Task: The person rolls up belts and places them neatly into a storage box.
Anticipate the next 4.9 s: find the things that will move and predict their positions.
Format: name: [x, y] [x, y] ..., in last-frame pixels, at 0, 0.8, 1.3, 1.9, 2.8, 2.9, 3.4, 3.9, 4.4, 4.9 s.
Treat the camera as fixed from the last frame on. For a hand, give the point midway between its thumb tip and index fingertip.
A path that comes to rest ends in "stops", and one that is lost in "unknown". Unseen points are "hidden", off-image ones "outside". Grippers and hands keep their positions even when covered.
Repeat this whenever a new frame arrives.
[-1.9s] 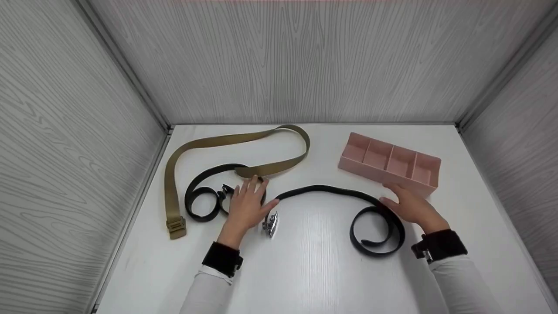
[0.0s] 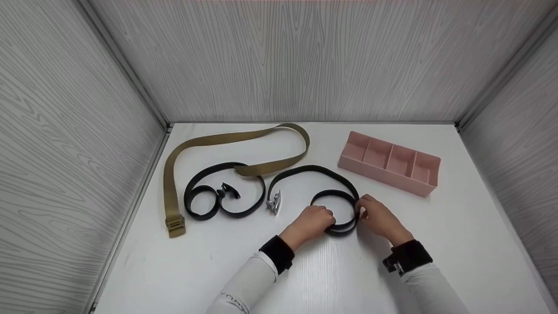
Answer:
black belt with silver buckle: [347, 184] [362, 186] [372, 176] [373, 174] [378, 182] [379, 182] [377, 181] [375, 181] [374, 186] [372, 187]
right hand: [355, 210] [363, 219] [384, 213] [382, 210] [313, 227] [313, 224] [307, 228] [306, 230] [314, 229] [314, 226]

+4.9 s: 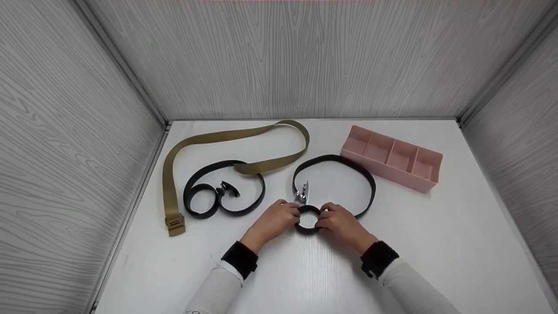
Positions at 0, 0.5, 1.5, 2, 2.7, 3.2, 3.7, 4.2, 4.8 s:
black belt with silver buckle: [372, 184] [366, 186] [366, 186] [359, 177] [347, 170] [345, 177] stops
left hand: [293, 217] [301, 221] [296, 191] [278, 206] [262, 218] [320, 207] [330, 205] stops
right hand: [314, 224] [315, 224] [318, 225] [342, 217] [360, 203] [336, 209] [332, 208] [331, 210] [335, 212]

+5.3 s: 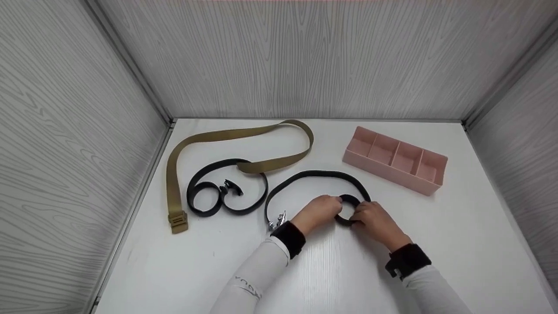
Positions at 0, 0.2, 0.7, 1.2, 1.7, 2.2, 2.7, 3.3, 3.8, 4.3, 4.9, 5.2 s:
black belt with silver buckle: [347, 178] [348, 178] [345, 183] [341, 186] [342, 188] [340, 189] [338, 191] [335, 189] [346, 182] [351, 179] [342, 191] [340, 194]
left hand: [331, 206] [330, 208] [321, 209] [317, 210] [324, 217] [316, 213] [319, 214] [294, 199] [288, 211] [276, 217] [322, 206] [325, 207]
right hand: [347, 219] [342, 218] [338, 218] [337, 215] [335, 216] [334, 216] [333, 217] [341, 210] [351, 201] [354, 200] [338, 211] [334, 214]

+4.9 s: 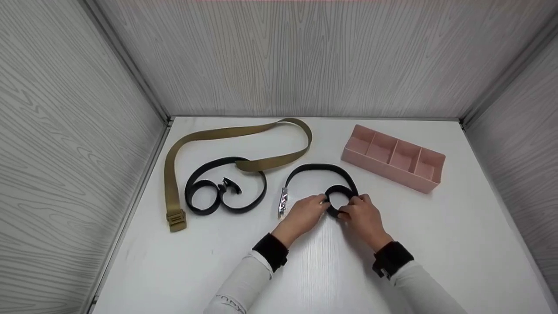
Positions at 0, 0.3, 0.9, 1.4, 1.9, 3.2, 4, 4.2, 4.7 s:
black belt with silver buckle: [340, 189] [338, 192] [334, 196] [332, 196] [330, 198] [328, 199] stops
left hand: [320, 204] [324, 205] [319, 204] [318, 210] [315, 213] [316, 214] stops
right hand: [336, 209] [333, 212] [338, 215] [331, 218] stops

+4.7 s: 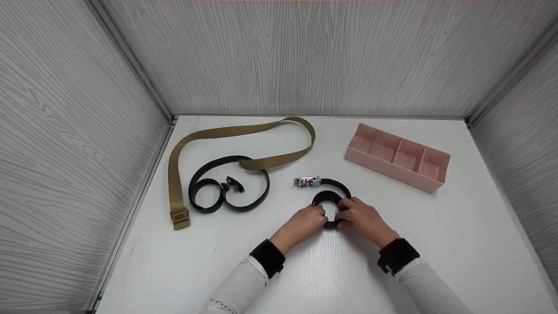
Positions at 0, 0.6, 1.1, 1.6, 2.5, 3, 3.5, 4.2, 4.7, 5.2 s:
black belt with silver buckle: [330, 201] [332, 204] [335, 204] [330, 204] [328, 207] [328, 209] [326, 213] [326, 212] [327, 211] [329, 208]
left hand: [317, 217] [317, 220] [316, 218] [319, 220] [315, 219] [312, 218] [311, 221] [317, 224] [319, 213] [317, 199]
right hand: [333, 217] [343, 209] [340, 215] [333, 218] [332, 219] [333, 219] [332, 221] [333, 220] [333, 210] [336, 198]

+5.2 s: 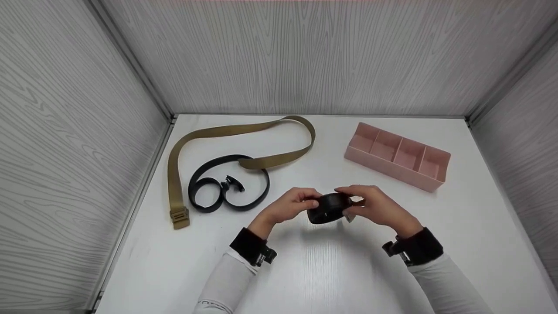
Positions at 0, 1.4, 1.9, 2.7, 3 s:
black belt with silver buckle: [330, 208] [336, 201] [339, 206] [370, 182] [402, 157]
left hand: [317, 199] [319, 188] [323, 190] [317, 202] [311, 205]
right hand: [336, 198] [338, 190] [341, 191] [372, 168] [407, 143]

